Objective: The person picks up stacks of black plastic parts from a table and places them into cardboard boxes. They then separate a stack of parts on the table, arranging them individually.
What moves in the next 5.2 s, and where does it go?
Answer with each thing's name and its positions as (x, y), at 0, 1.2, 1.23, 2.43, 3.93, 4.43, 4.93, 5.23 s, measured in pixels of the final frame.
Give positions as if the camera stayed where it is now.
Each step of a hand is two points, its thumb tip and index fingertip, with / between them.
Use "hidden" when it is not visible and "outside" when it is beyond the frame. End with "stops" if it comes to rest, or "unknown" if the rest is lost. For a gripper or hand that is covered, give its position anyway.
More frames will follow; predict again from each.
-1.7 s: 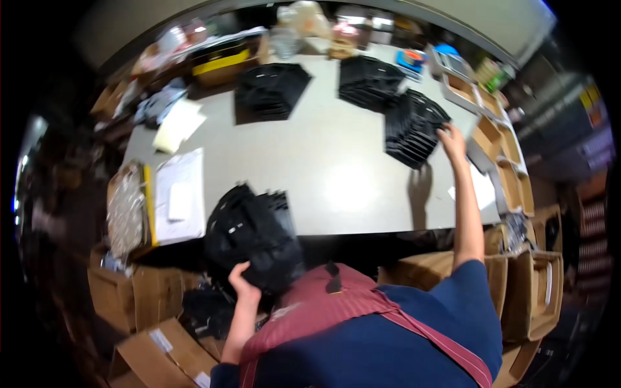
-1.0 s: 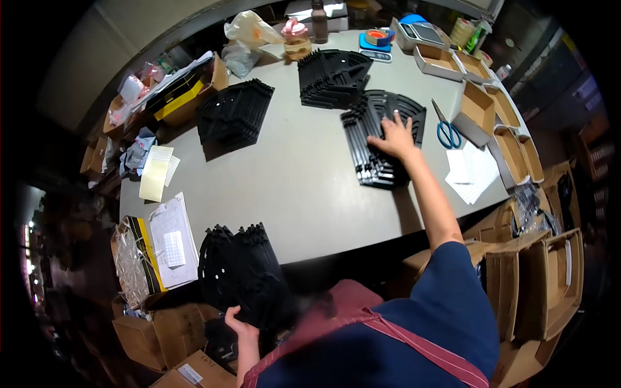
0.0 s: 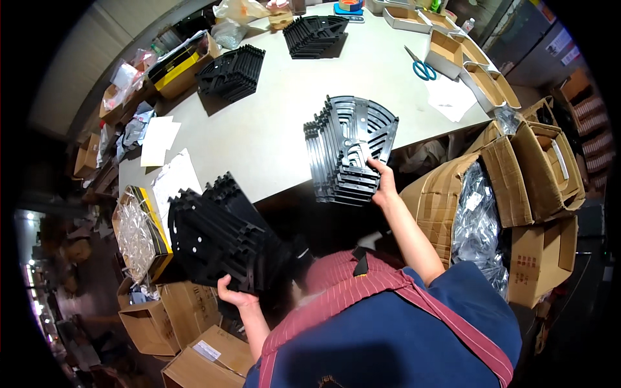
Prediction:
stack of black fan-shaped plastic parts: (223, 236) (491, 315) (496, 319) (558, 309) (571, 223) (563, 154) stops
stack of black fan-shaped plastic parts: (351, 148) (473, 384) (472, 384) (552, 333) (580, 141) (562, 138) (556, 145) (554, 145)
left hand: (227, 278)/(228, 255) (469, 327)/(478, 316) (474, 332)/(482, 323) (553, 310)/(552, 310) (575, 241)/(569, 233) (562, 169)/(561, 165) stops
right hand: (370, 159)/(360, 161) outside outside (547, 351)/(549, 340) (582, 159)/(580, 147) (566, 156)/(565, 146) (558, 160)/(564, 150) (559, 172)/(561, 160)

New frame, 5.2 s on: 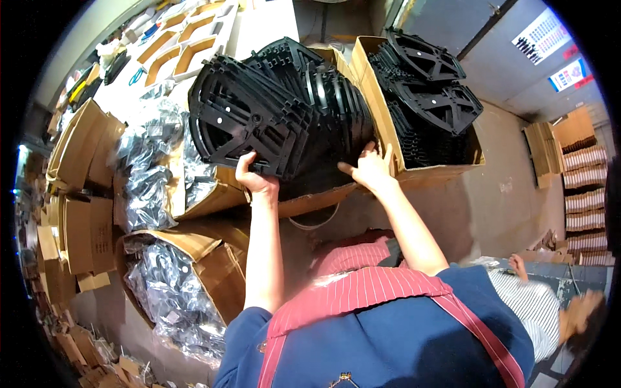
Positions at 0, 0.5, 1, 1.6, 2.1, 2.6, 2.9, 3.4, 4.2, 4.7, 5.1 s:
stack of black fan-shaped plastic parts: (254, 116) (245, 118) (230, 120) (245, 119) (239, 124) (247, 128) (248, 125) (256, 114) (505, 163) (507, 172) (483, 160)
stack of black fan-shaped plastic parts: (340, 109) (333, 112) (342, 127) (353, 120) (359, 119) (367, 119) (341, 107) (355, 116) stops
left hand: (248, 153)/(253, 137) (243, 160)/(247, 142) (228, 170)/(238, 141) (243, 162)/(250, 143) (243, 164)/(246, 145) (248, 163)/(252, 156) (253, 161)/(254, 152) (251, 166)/(256, 149) (505, 180)/(484, 159) (496, 187)/(487, 183) (485, 181)/(476, 170)
right hand: (342, 166)/(373, 143) (321, 121)/(312, 99) (286, 118)/(274, 105) (363, 95)/(354, 97) (362, 137)/(364, 123) (360, 160)/(355, 140) (342, 152)/(341, 140) (361, 117)/(359, 98) (534, 173)/(507, 160) (525, 178)/(524, 167) (497, 161)/(494, 151)

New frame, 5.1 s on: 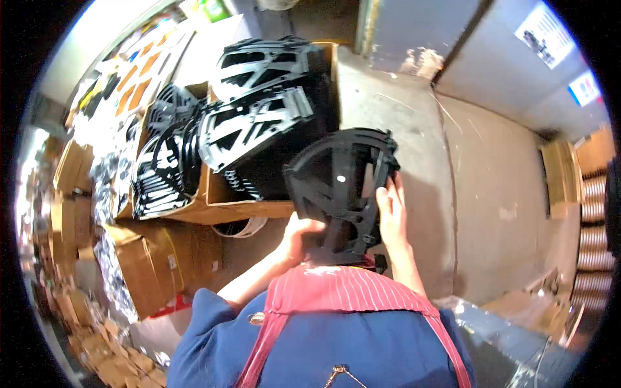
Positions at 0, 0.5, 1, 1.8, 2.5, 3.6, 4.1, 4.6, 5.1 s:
stack of black fan-shaped plastic parts: (342, 192) (329, 188) (336, 183) (328, 191) (334, 178) (334, 183) (331, 188) (328, 187) (334, 188)
left hand: (319, 226)/(326, 207) (312, 225)/(322, 210) (311, 210)/(321, 205) (273, 196)/(276, 194) (280, 191)/(285, 190) (292, 187)/(279, 191) (293, 201)/(291, 195) (283, 192)/(285, 189) (295, 194)/(282, 187)
right hand: (378, 193)/(388, 176) (363, 171)/(377, 155) (385, 169)/(409, 165) (377, 190)/(376, 177) (369, 202)/(376, 179) (366, 214)/(379, 179) (367, 215)/(378, 182) stops

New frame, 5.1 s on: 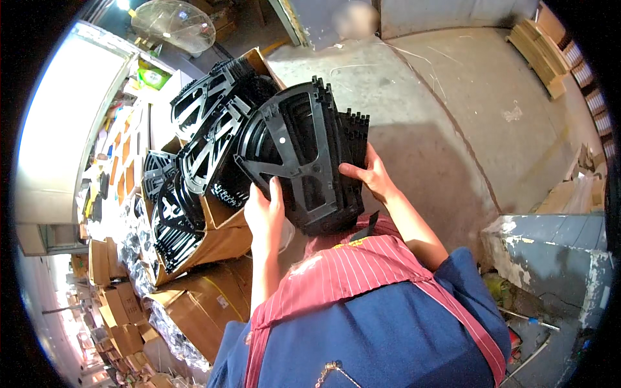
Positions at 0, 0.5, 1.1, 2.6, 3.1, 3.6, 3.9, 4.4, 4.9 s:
stack of black fan-shaped plastic parts: (306, 157) (305, 162) (303, 162) (302, 165) (303, 166) (302, 168) (301, 167) (303, 170) (308, 169)
left hand: (275, 180)/(265, 181) (272, 187)/(267, 192) (281, 188)/(270, 182) (282, 196)/(277, 194) (283, 196)/(277, 192) (284, 198)/(271, 187) (280, 195)/(270, 181) (273, 191)/(268, 182) (290, 199)/(284, 189)

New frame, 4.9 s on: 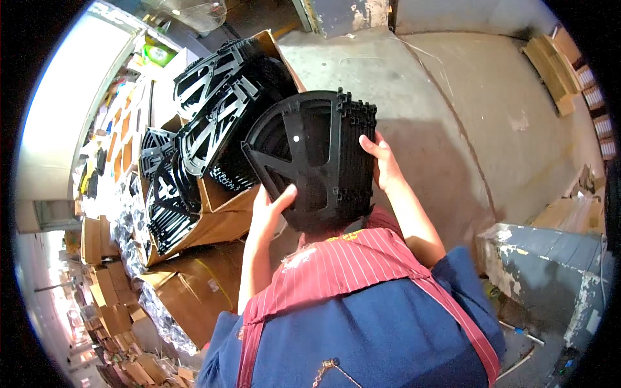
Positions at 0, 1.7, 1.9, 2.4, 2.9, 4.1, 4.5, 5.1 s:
stack of black fan-shaped plastic parts: (313, 158) (295, 75) (289, 64) (261, 65) (261, 93) (328, 90) (325, 89) (298, 81)
left hand: (292, 187)/(287, 176) (307, 125)/(254, 106) (308, 122)/(262, 109) (313, 121)/(266, 122) (303, 127)/(272, 132) (320, 151)/(325, 145) (386, 134)/(336, 111) (333, 116)/(284, 118)
right hand: (362, 138)/(357, 128) (296, 17)/(259, 26) (281, 16)/(241, 36) (266, 22)/(225, 47) (257, 55)/(225, 77) (296, 50)/(301, 61) (291, 47)/(296, 57) (263, 54)/(283, 56)

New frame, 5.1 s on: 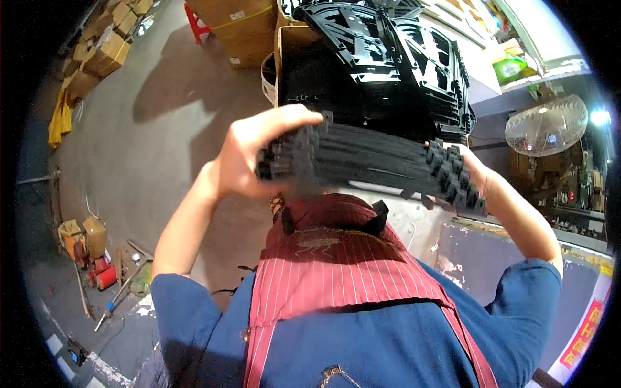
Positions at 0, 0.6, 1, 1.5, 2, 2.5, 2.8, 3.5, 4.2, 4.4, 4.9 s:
stack of black fan-shaped plastic parts: (369, 160) (360, 118) (388, 101) (375, 90) (360, 131) (364, 185) (347, 173) (349, 141) stops
left hand: (294, 177)/(312, 120) (293, 150)/(294, 98) (336, 147)/(332, 110) (311, 189)/(309, 179) (300, 189)/(301, 179) (349, 151)/(356, 149) (323, 166)/(324, 165) (279, 119)/(273, 94) (280, 43)/(264, 34) (313, 4)/outside (352, 24)/(327, 18)
right hand: (434, 143)/(419, 162) (396, 139)/(419, 100) (433, 114)/(446, 78) (415, 84)/(426, 56) (388, 144)/(411, 101) (400, 210)/(418, 176) (385, 189)/(396, 151) (381, 153)/(403, 122) (461, 74)/(455, 63) (470, 53)/(475, 59) (455, 88)/(454, 80)

